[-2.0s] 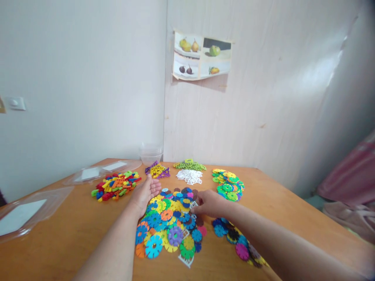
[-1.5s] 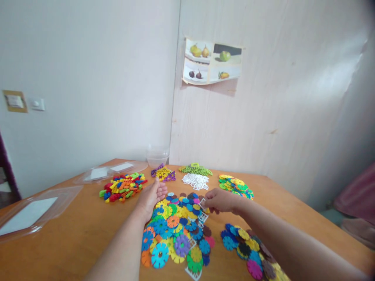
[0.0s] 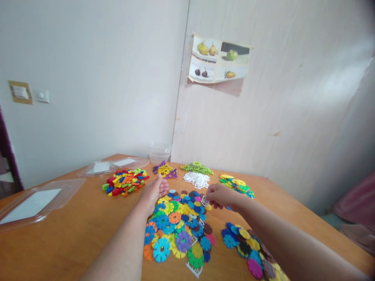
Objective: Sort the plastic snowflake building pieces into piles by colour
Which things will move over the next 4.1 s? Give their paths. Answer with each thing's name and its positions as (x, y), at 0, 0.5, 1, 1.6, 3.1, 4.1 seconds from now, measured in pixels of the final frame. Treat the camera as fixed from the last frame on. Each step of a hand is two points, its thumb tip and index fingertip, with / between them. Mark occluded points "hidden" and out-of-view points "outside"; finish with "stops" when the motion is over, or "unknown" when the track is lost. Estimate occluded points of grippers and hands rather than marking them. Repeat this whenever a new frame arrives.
small white lattice piece: (204, 201) (204, 186) hidden hidden hidden hidden
right hand: (207, 201)/(210, 200) (205, 192)/(207, 190) (204, 205)/(208, 202) (223, 212)/(224, 211) (211, 230)/(212, 226) (212, 253)/(210, 240)

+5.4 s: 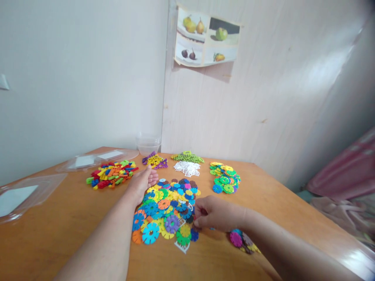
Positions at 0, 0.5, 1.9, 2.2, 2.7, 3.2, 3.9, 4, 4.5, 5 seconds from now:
large green snowflake disc: (183, 237) (183, 237) (183, 237) (183, 237) (185, 231) (219, 185) (237, 186) (237, 186) (240, 187) hidden
small yellow snowflake disc: (185, 230) (185, 230) (226, 211) hidden hidden hidden hidden hidden hidden hidden
right hand: (200, 228)/(202, 223) (224, 205)/(228, 206) (224, 204)/(229, 207) (201, 228)/(204, 228) (185, 242)/(192, 229) (220, 184)/(224, 188) (240, 187)/(242, 187) (239, 188)/(242, 187) (242, 182)/(242, 184) (198, 238)/(197, 237)

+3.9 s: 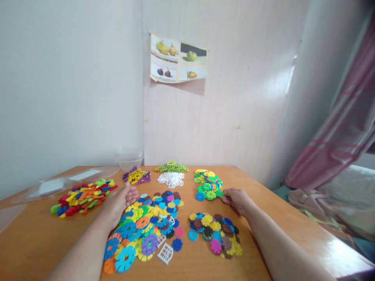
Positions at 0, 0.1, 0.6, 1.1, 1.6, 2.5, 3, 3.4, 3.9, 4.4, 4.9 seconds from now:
white arched window piece: (166, 254) (166, 254) (166, 254) (166, 254) outside (172, 184) hidden hidden hidden hidden hidden
large purple snowflake disc: (149, 244) (149, 244) (149, 244) (149, 244) (149, 244) (149, 244) (149, 244) (149, 244) (178, 203) (220, 193) (219, 195)
right hand: (223, 193)/(225, 192) (222, 193)/(224, 192) (223, 188)/(223, 189) (176, 255)/(176, 254) outside (174, 178)/(176, 178) (165, 235)/(162, 237) (151, 251)/(155, 237) (182, 200)/(183, 202) (221, 192)/(224, 193) (222, 191)/(224, 194)

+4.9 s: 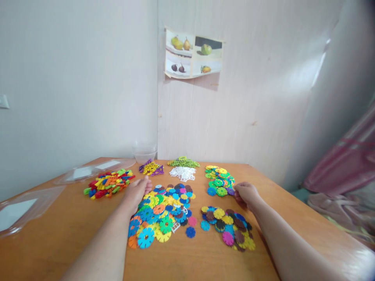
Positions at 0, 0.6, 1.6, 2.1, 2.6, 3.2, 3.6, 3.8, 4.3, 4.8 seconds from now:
large green snowflake disc: (166, 224) (166, 224) (229, 182) (231, 190) (233, 189) (233, 190) (233, 190) (232, 188) hidden hidden
left hand: (150, 176)/(151, 182) (150, 176)/(152, 182) (151, 177)/(151, 182) (149, 178)/(150, 183) (150, 178)/(150, 182) (150, 178)/(150, 182) (151, 179)/(149, 182) (151, 178)/(149, 182) (161, 180)/(158, 183) (166, 182)/(163, 185)
right hand: (233, 188)/(236, 191) (177, 215)/(180, 215) (232, 181)/(232, 184) (235, 190)/(235, 192) (232, 192)/(234, 190) (239, 191)/(237, 192) (240, 186)/(237, 188) (236, 182)/(233, 185) (226, 177)/(228, 188) (233, 177)/(235, 189)

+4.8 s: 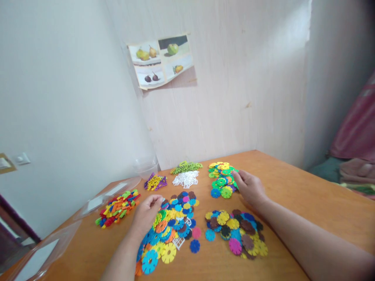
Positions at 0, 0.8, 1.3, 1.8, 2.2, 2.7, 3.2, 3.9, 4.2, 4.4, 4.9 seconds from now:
large blue snowflake disc: hidden hidden hidden (180, 217) (183, 209) (200, 197) (226, 190) hidden hidden hidden (234, 189)
left hand: (164, 197)/(164, 200) (169, 200)/(169, 200) (174, 235)/(181, 230) (181, 222)/(183, 225) (181, 210)/(180, 214) (196, 193)/(195, 197) (220, 191)/(219, 188) (217, 188)/(217, 186) (199, 186)/(200, 185) (187, 189)/(188, 188) (172, 203)/(173, 201)
right hand: (233, 174)/(239, 186) (237, 173)/(240, 185) (236, 174)/(240, 185) (236, 174)/(239, 185) (235, 175)/(239, 186) (235, 174)/(240, 185) (234, 174)/(239, 185) (225, 185)/(227, 188) (225, 191)/(226, 189) (226, 189)/(227, 187) (231, 184)/(230, 184)

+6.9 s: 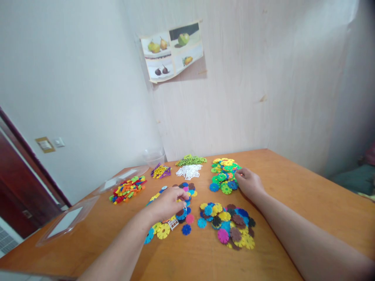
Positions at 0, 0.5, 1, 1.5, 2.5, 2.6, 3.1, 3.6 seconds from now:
small pink snowflake disc: (190, 219) (190, 219) (190, 219) (193, 216) (198, 210) (206, 208) (227, 215) (228, 216)
small brown snowflake disc: (180, 212) (180, 211) (203, 212) hidden hidden hidden hidden hidden
left hand: (185, 205)/(189, 202) (179, 215)/(182, 211) (204, 204)/(205, 202) (210, 204)/(212, 203) (200, 210)/(196, 209) (208, 207)/(203, 207) (223, 209)/(223, 210) (187, 223)/(191, 221)

